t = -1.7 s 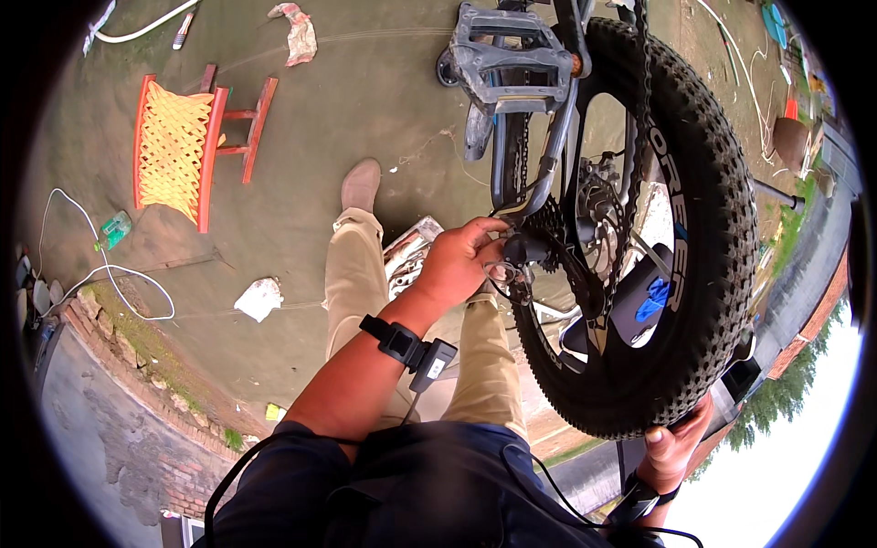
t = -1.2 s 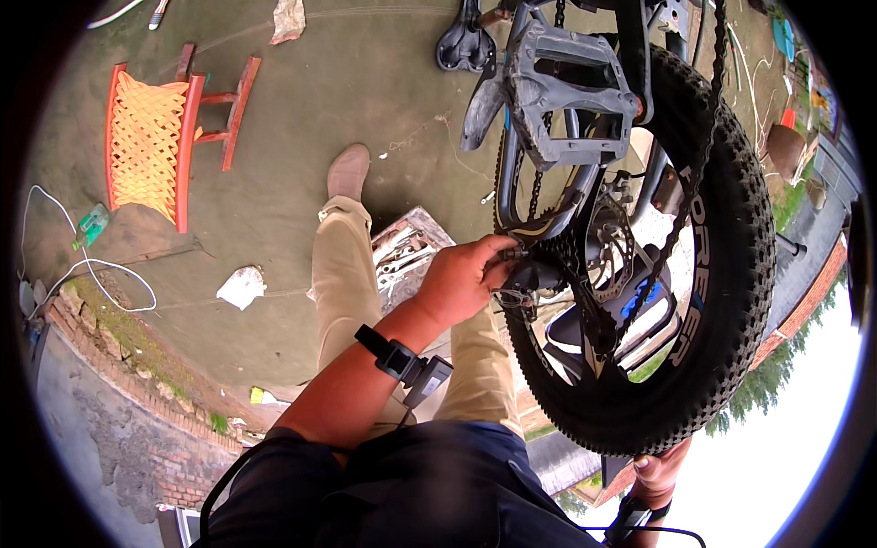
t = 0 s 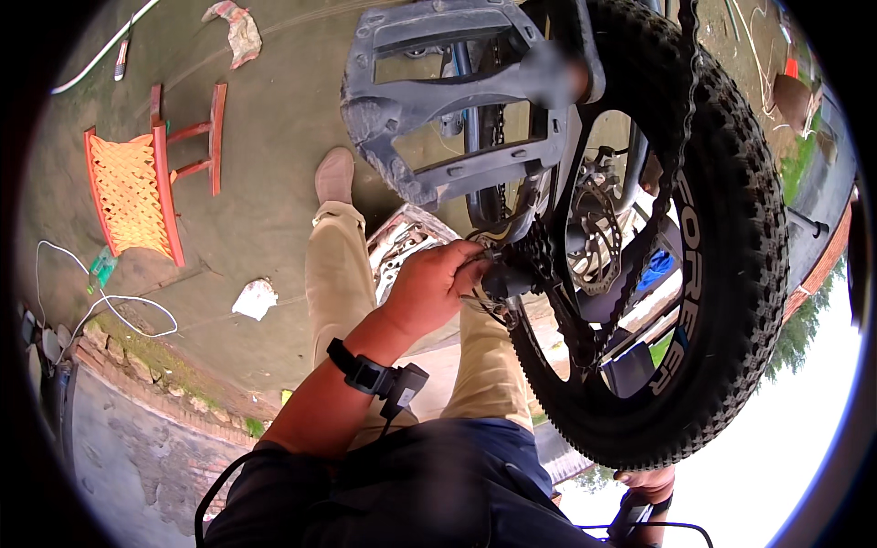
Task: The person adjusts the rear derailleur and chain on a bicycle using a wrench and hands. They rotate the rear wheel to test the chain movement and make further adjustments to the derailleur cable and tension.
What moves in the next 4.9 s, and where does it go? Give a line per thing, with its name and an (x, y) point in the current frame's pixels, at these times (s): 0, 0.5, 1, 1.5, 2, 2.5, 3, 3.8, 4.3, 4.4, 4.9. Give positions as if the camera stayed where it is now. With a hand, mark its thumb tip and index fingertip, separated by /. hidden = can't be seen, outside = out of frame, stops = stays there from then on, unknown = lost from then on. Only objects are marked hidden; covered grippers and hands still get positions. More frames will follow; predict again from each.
black bicycle rear wheel with knobby tire: (644, 247) (644, 241) (648, 251) (651, 244) (662, 244) (646, 255) (638, 335) (642, 367) (658, 365) (661, 362) (656, 356)
steel open-end wrench: hidden hidden hidden hidden hidden hidden (631, 386) (579, 391) (616, 380) (625, 382) (675, 359)
black rear derailleur: (507, 284) (504, 285) (503, 290) (509, 290) (515, 288) (493, 271) hidden hidden hidden hidden (526, 302)
left hand: (480, 266)/(480, 255) (480, 265)/(481, 265) (480, 263)/(480, 266) (481, 268)/(481, 270) (487, 266)/(489, 265) (467, 251)/(469, 254) (611, 496)/(579, 397) (661, 402)/(655, 377) (719, 350)/(697, 305) (731, 328)/(700, 283) (479, 315)/(447, 279)
right hand: (619, 467)/(635, 425) (616, 459)/(636, 421) (643, 473)/(645, 431) (657, 441)/(658, 394) (641, 461)/(660, 411) (638, 481)/(653, 391) (588, 466)/(615, 406) (552, 441)/(577, 390) (578, 442)/(599, 394) (586, 443)/(608, 395) (620, 423)/(646, 378)

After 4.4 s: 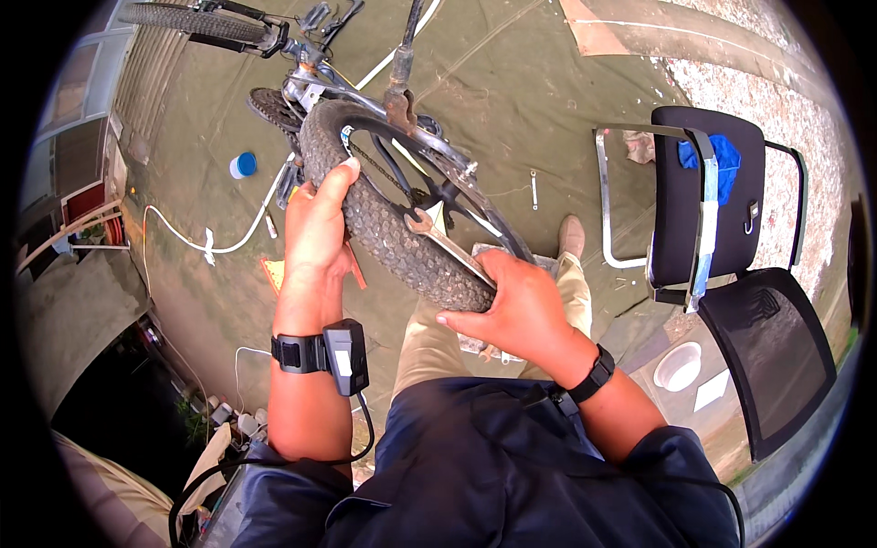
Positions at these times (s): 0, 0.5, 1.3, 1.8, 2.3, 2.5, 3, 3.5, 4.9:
black bicycle rear wheel with knobby tire: (411, 208) (398, 207) (432, 182) (509, 146) (496, 149) (491, 149) (495, 152) (452, 161) (515, 156)
steel open-end wrench: (449, 247) (442, 199) hidden hidden hidden hidden hidden hidden hidden
black rear derailleur: hidden (405, 236) (470, 223) (485, 223) (487, 224) (487, 224) (482, 232) (476, 233) (484, 239)
left hand: (351, 162)/(356, 163) (350, 240)/(366, 241) (428, 237)/(435, 227) (442, 233)/(437, 220) (441, 232)/(441, 222) (439, 229)/(443, 225) (436, 229)/(441, 225) (434, 223)/(444, 238) (442, 255)/(444, 237)
right hand: (449, 317)/(481, 275) (431, 274)/(462, 233) (426, 242)/(497, 164) (532, 232)/(611, 139) (489, 249)/(579, 146) (472, 257)/(585, 156) (488, 299)/(592, 180) (423, 277)/(516, 203) (523, 342)/(605, 245)

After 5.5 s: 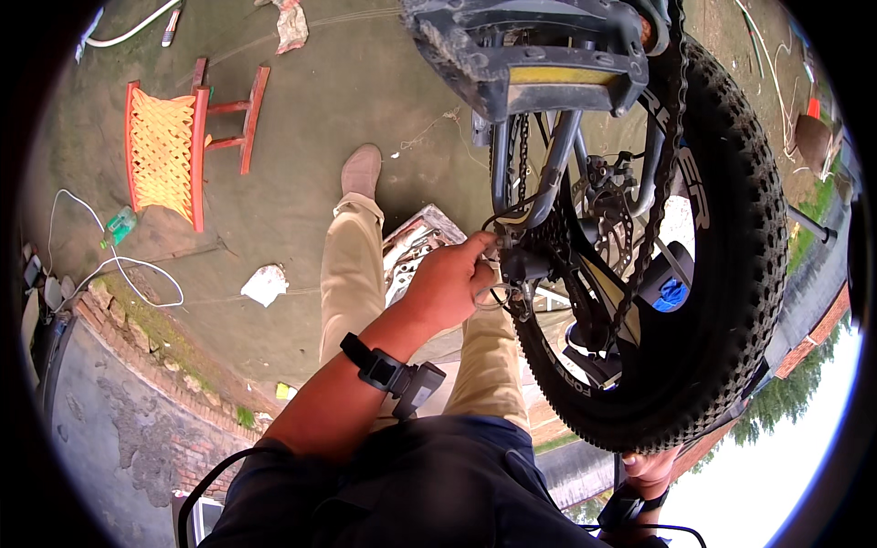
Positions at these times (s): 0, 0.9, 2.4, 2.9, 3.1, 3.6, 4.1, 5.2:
black bicycle rear wheel with knobby tire: (647, 249) (665, 261) (682, 285) (692, 322) (692, 330) (682, 338) (685, 362) (691, 364)
steel open-end wrench: hidden (776, 341) (790, 324) (782, 331) (780, 333) (776, 327) (751, 322) (754, 321)
black rear derailleur: (525, 270) (530, 263) (549, 263) (556, 272) (556, 274) (557, 281) (558, 287) (562, 295)
left hand: (480, 273)/(494, 250) (531, 306)/(511, 264) (546, 285)/(532, 241) (549, 292)/(557, 253) (578, 329)/(603, 292) (587, 344)/(613, 289) (599, 307)/(571, 229) (581, 324)/(568, 255)
right hand: (612, 463)/(661, 398) (701, 435)/(716, 354) (724, 411)/(735, 343) (716, 396)/(726, 352) (715, 397)/(724, 356) (715, 389)/(718, 345) (692, 388)/(698, 354) (701, 385)/(702, 345)

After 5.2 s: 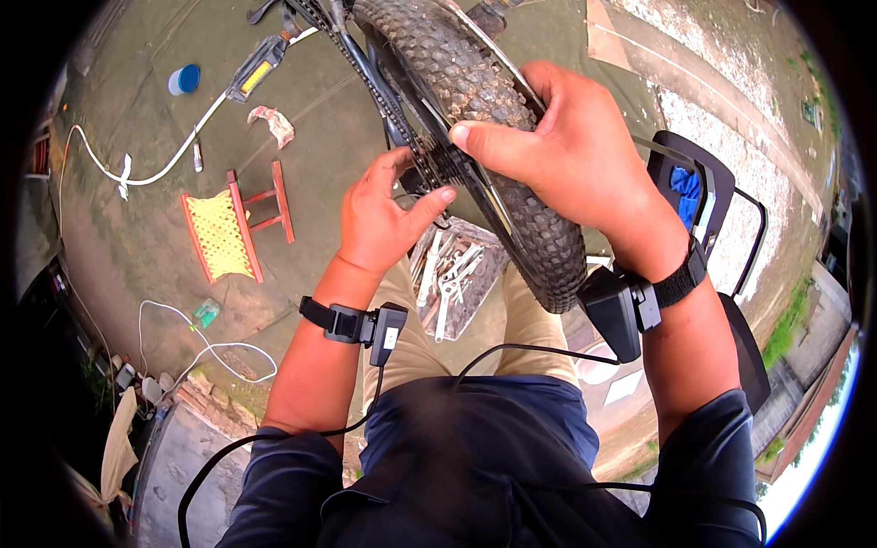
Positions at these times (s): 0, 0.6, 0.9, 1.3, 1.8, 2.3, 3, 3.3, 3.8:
black bicycle rear wheel with knobby tire: (473, 137) (460, 134) (451, 131) (444, 127) (462, 123) (480, 119) (494, 112) (503, 110) (499, 103)
steel open-end wrench: (500, 58) (511, 46) (508, 30) (519, 50) (585, 76) (599, 37) hidden hidden hidden
black rear derailleur: (417, 179) (418, 209) (421, 204) (430, 202) (437, 186) (452, 188) (456, 196) stops
left hand: (451, 195)/(408, 154) (446, 224)/(412, 171) (448, 221)/(417, 168) (460, 219)/(418, 168) (411, 191)/(421, 188) (425, 196)/(441, 187) (431, 194)/(447, 190) (430, 189)/(444, 187) (435, 185)/(443, 183)
right hand: (474, 139)/(522, 127) (481, 137)/(511, 120) (482, 114)/(510, 106) (503, 137)/(530, 123) (551, 197)/(580, 142) (571, 186)/(616, 136) (566, 214)/(637, 158) (565, 228)/(639, 159) (541, 218)/(627, 151)

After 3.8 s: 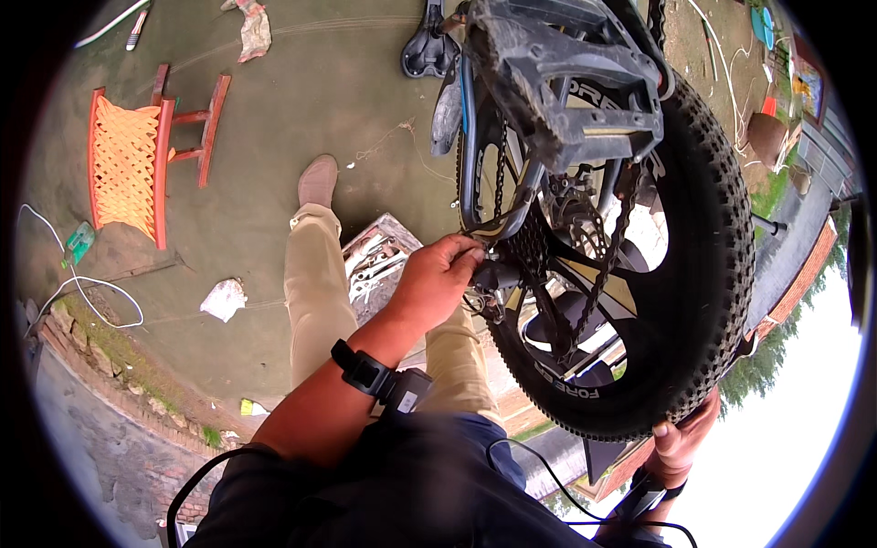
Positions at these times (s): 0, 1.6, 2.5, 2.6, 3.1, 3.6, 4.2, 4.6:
black bicycle rear wheel with knobby tire: (619, 253) (646, 264) (612, 262) (608, 259) (588, 260) (560, 254) (519, 278) (538, 295)
steel open-end wrench: hidden (714, 369) (615, 430) (608, 429) (583, 421) (559, 409) (540, 388) (539, 397)
black rear derailleur: (497, 278) (489, 269) (494, 272) (492, 271) (483, 270) (479, 267) (451, 232) (413, 255)
left hand: (476, 253)/(479, 248) (477, 247)/(478, 248) (496, 257)/(473, 237) (494, 255)/(469, 236) (488, 246)/(466, 230) (478, 239)/(467, 235) (422, 229)/(429, 215) (420, 244)/(413, 216)
right hand: (657, 428)/(682, 366) (648, 431)/(663, 375) (584, 430)/(604, 395) (579, 428)/(599, 393) (554, 421)/(574, 389) (526, 413)/(555, 384) (515, 418)/(546, 386) (532, 429)/(544, 392)

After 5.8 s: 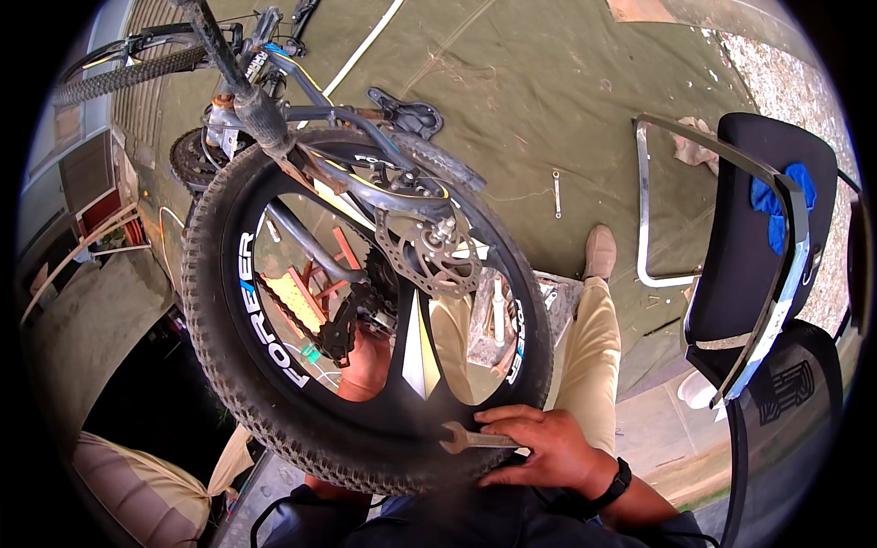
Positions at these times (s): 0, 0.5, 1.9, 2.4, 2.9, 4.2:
black bicycle rear wheel with knobby tire: (367, 312) (367, 307) (362, 309) (363, 313) (359, 316) (388, 264)
steel open-end wrench: (482, 440) (487, 440) (494, 440) (499, 440) (507, 434) hidden
black rear derailleur: (354, 315) (355, 322) (356, 334) (358, 332) (367, 320) (413, 286)
left hand: (350, 310)/(360, 293) (349, 318)/(361, 300) (348, 328)/(365, 309) (352, 328)/(366, 308) (357, 316)/(368, 296) (390, 288)/(408, 274)
right hand: (486, 481)/(490, 432) (497, 474)/(491, 434) (500, 476)/(497, 432) (501, 476)/(497, 431) (499, 473)/(496, 430) (434, 497)/(507, 431)

